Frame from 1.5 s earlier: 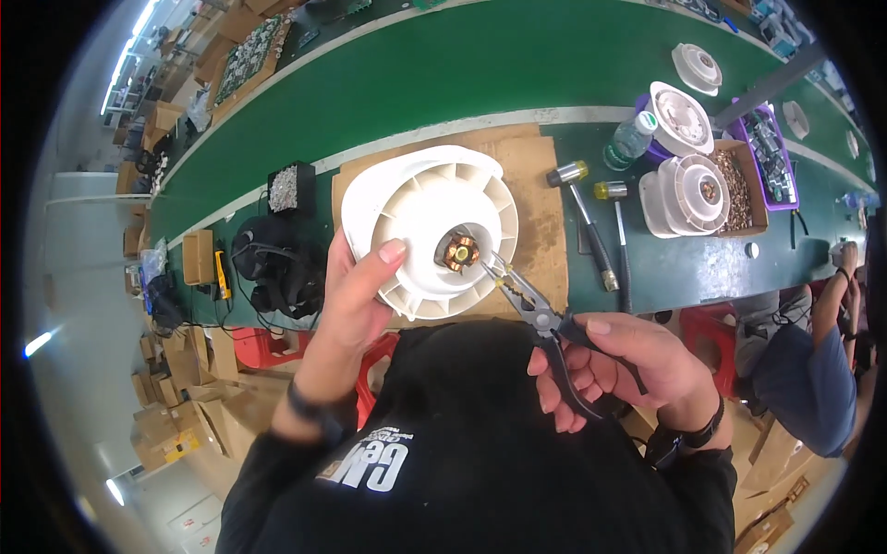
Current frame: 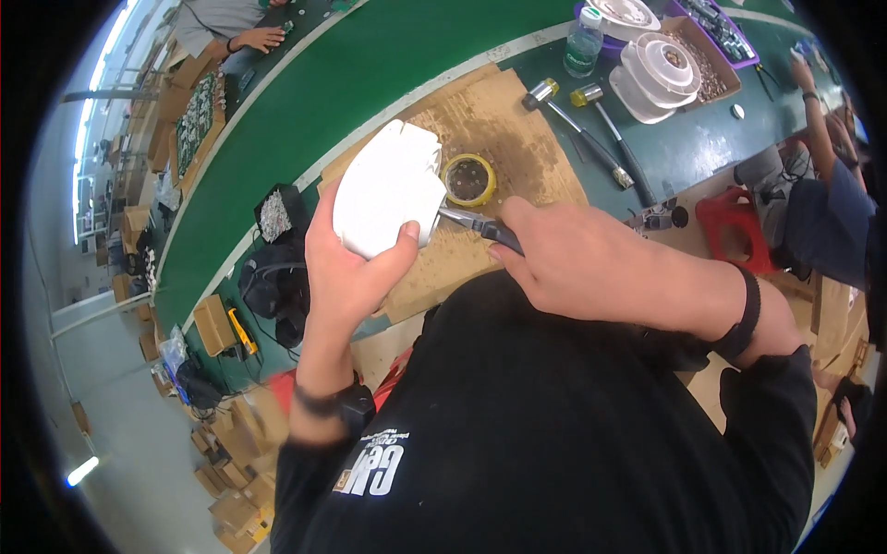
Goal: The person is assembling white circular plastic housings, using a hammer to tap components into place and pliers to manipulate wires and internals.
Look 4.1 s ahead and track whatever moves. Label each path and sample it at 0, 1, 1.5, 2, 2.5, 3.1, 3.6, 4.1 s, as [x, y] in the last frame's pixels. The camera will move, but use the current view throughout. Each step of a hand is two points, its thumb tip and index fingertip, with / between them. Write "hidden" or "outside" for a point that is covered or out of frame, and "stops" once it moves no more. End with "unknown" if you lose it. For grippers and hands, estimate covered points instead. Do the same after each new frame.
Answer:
white round plastic housing: [389, 191] [334, 199] [347, 196] [372, 223] [392, 276] stops
black-handled long-nose pliers: [488, 227] [459, 279] [470, 268] [476, 271] [445, 286] [437, 284] stops
copper-wound motor stator with wires: hidden [392, 231] [409, 228] [426, 246] [418, 283] stops
left hand: [406, 228]/[369, 177] [329, 260]/[281, 191] [300, 263]/[284, 198] [310, 261]/[329, 219] [377, 260]/[385, 271] [386, 244]/[388, 265] [386, 243]/[389, 262] [394, 249]/[394, 264]
right hand: [501, 252]/[528, 238] [505, 259]/[466, 354] [511, 256]/[490, 306] [489, 258]/[486, 304] [448, 289]/[460, 297] [437, 288]/[455, 293] [435, 291]/[454, 294] [437, 298]/[456, 297]

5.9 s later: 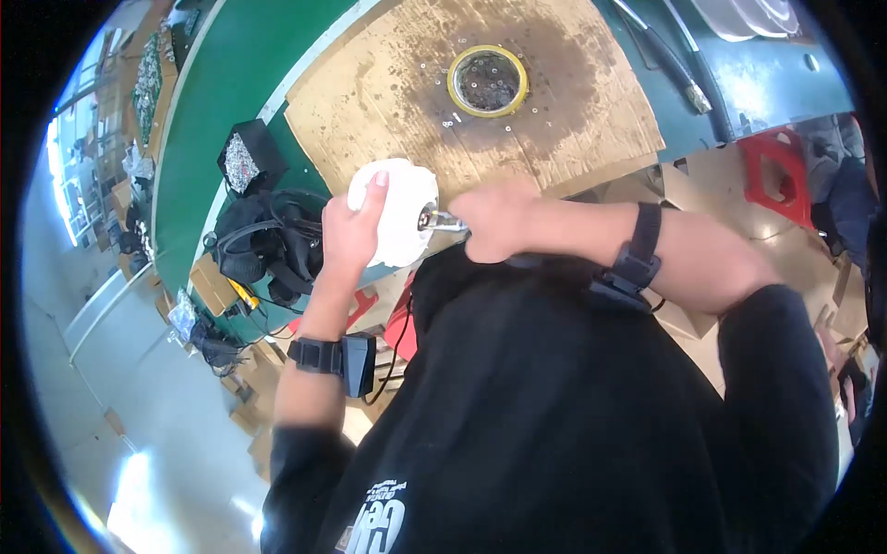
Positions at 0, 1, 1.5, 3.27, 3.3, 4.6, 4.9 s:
white round plastic housing: [396, 212] [387, 206] [383, 205] [404, 188] [403, 188] [409, 178] [402, 178]
black-handled long-nose pliers: [455, 222] [457, 255] [471, 257] [458, 224] [456, 222] [457, 214] [453, 215]
copper-wound motor stator with wires: [425, 217] [411, 215] [400, 213] [429, 204] [428, 203] [429, 195] [424, 192]
left hand: [383, 175]/[382, 196] [370, 162]/[379, 175] [351, 157]/[371, 168] [422, 161]/[403, 160] [422, 158]/[402, 157] [425, 146]/[408, 143] [416, 144]/[398, 143]
right hand: [475, 246]/[472, 239] [456, 276]/[459, 276] [469, 291]/[463, 286] [458, 247]/[480, 243] [462, 245]/[481, 236] [487, 250]/[477, 234] [483, 248]/[486, 234]

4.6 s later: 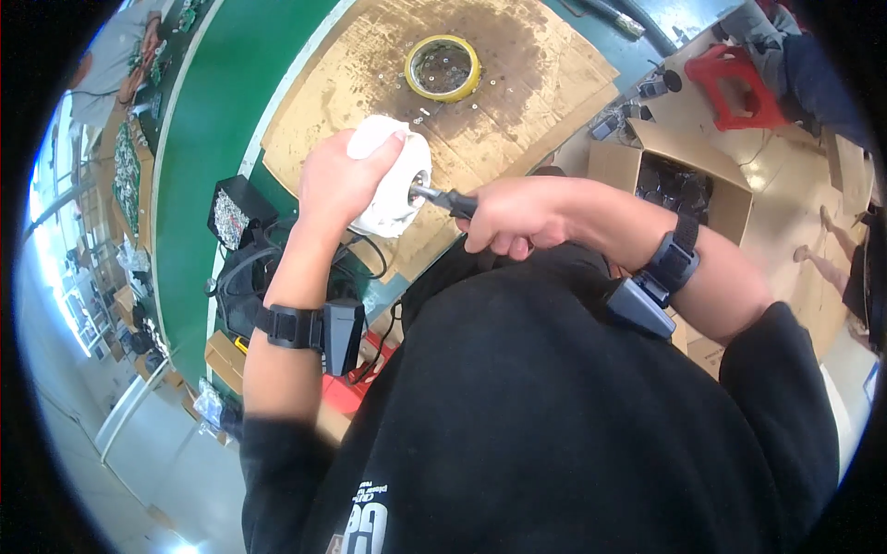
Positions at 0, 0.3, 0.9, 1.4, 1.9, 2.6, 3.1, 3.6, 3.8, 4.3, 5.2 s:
white round plastic housing: [392, 177] [386, 179] [401, 182] [409, 172] [393, 180] [392, 147] [398, 177] [406, 170] [406, 164] [403, 162] [398, 165]
black-handled long-nose pliers: [449, 201] [445, 199] [442, 203] [457, 186] [444, 192] [453, 170] [450, 200] [455, 186] [453, 191] [441, 176] [449, 193]
copper-wound motor stator with wires: [416, 188] [411, 187] hidden hidden [420, 188] [422, 160] [427, 171] [431, 182] [428, 178] [426, 173] [420, 182]
left hand: [399, 138]/[383, 147] [390, 139]/[375, 151] [411, 158]/[380, 144] [414, 143]/[385, 129] [398, 148]/[370, 133] [403, 159]/[373, 134] [416, 160]/[380, 151] [422, 142]/[379, 136] [414, 139]/[379, 126] [422, 131]/[383, 124] [416, 142]/[383, 128]
right hand: [489, 226]/[475, 216] [484, 221]/[483, 209] [437, 216]/[475, 223] [456, 207]/[492, 198] [472, 210]/[483, 205] [442, 168]/[465, 199] [453, 190]/[471, 236] [481, 204]/[487, 202] [451, 207]/[483, 234] [439, 170]/[476, 222] [443, 222]/[465, 237]

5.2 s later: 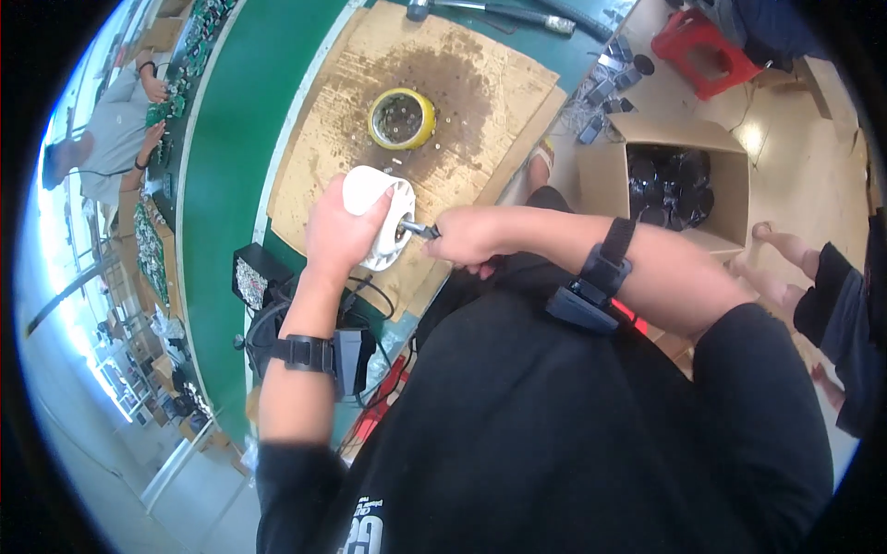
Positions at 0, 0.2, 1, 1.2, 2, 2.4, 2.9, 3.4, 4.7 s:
white round plastic housing: [380, 216] [374, 217] [365, 221] [362, 224] [363, 228] [362, 230] [366, 227] stops
black-handled long-nose pliers: [427, 231] [407, 222] [431, 217] [453, 207] [392, 210] [394, 211] [409, 249] [425, 246] [498, 162]
copper-wound motor stator with wires: [402, 227] [397, 218] [383, 225] [378, 223] [377, 232] [377, 237] [385, 244] [394, 243] [387, 225]
left hand: [389, 193]/[361, 186] [376, 182]/[350, 185] [358, 194]/[347, 193] [344, 195]/[339, 196] [338, 204]/[339, 206] [339, 208]/[336, 207] [357, 212]/[345, 206] [361, 216]/[346, 214] [354, 213]/[337, 210]
right hand: [426, 258]/[450, 267] [448, 236]/[445, 221] [446, 248]/[458, 256] [459, 234]/[460, 256] [438, 198]/[401, 255] [444, 201]/[400, 257] [423, 278]/[438, 294] [444, 283]/[456, 280] [501, 183]/[516, 179]

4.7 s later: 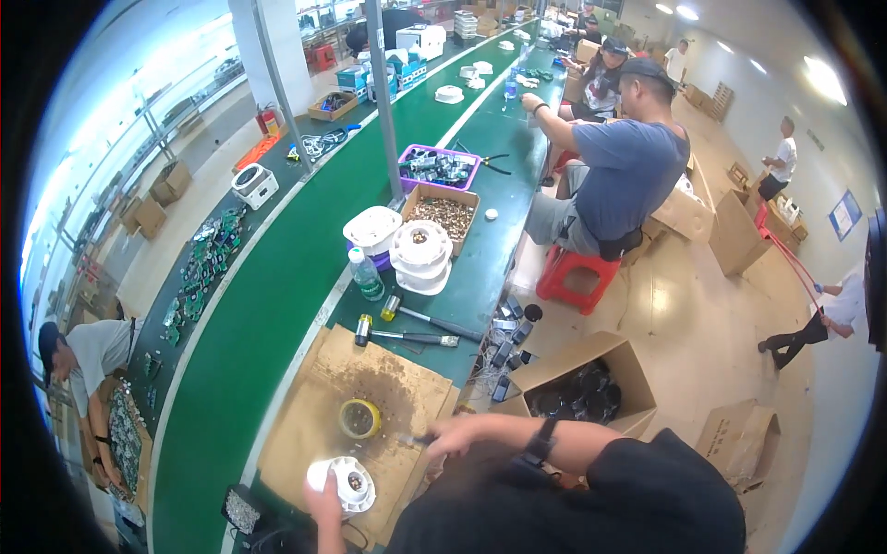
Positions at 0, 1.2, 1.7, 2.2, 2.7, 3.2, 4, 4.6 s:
white round plastic housing: [342, 486] [347, 470] [344, 463] [315, 474] [302, 470] [306, 513] [336, 498] [354, 505]
black-handled long-nose pliers: [424, 440] [460, 283] stops
yellow-and-black cutting pliers: [484, 159] [486, 144] [496, 150] [436, 155] [284, 443] [327, 524] [329, 495] [371, 479]
copper-wound motor stator with wires: [355, 482] hidden hidden [318, 477] [312, 468] [325, 518] [360, 503] [374, 501]
left hand: [331, 472]/[317, 469] [301, 436]/[299, 438] [285, 418]/[285, 417] [286, 479]/[283, 475] [271, 479]/[265, 466] [280, 518]/[270, 499] [340, 506]/[320, 495] [362, 504]/[344, 497]
right hand: [429, 452]/[439, 447] [496, 187]/[505, 183] [496, 188]/[507, 178] [484, 205]/[467, 228] [376, 408]/[394, 449] [377, 522]/[382, 546] [398, 500]/[400, 494] [414, 497]/[414, 492]

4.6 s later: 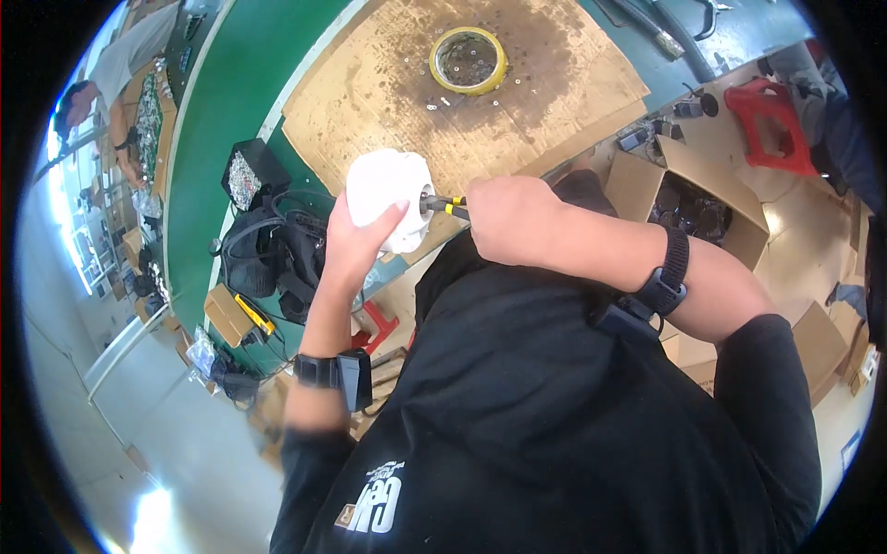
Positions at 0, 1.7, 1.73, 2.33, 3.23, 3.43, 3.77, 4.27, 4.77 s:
white round plastic housing: [391, 201] [389, 160] [386, 161] [384, 163] [358, 171] [346, 141] [313, 8] outside outside
yellow-and-black cutting pliers: [445, 205] [437, 163] [432, 164] [439, 162] [568, 112] [590, 97] [570, 44] outside outside
copper-wound motor stator with wires: [424, 202] [414, 157] [411, 157] [415, 158] [512, 87] [546, 53] outside outside outside
left hand: [404, 203]/[382, 180] [397, 115]/[374, 106] [395, 115]/[373, 108] [394, 116]/[371, 105] [350, 143]/[340, 133] [328, 123]/[338, 125] [300, 46]/[339, 58] [374, 193]/[386, 186] [395, 199]/[416, 195]
right hand: [487, 226]/[491, 215] [483, 181]/[481, 167] [483, 174]/[479, 159] [496, 180]/[495, 170] [589, 177]/[601, 169] [591, 141]/[605, 157] [572, 76]/[597, 106] outside [539, 8]/[528, 20]

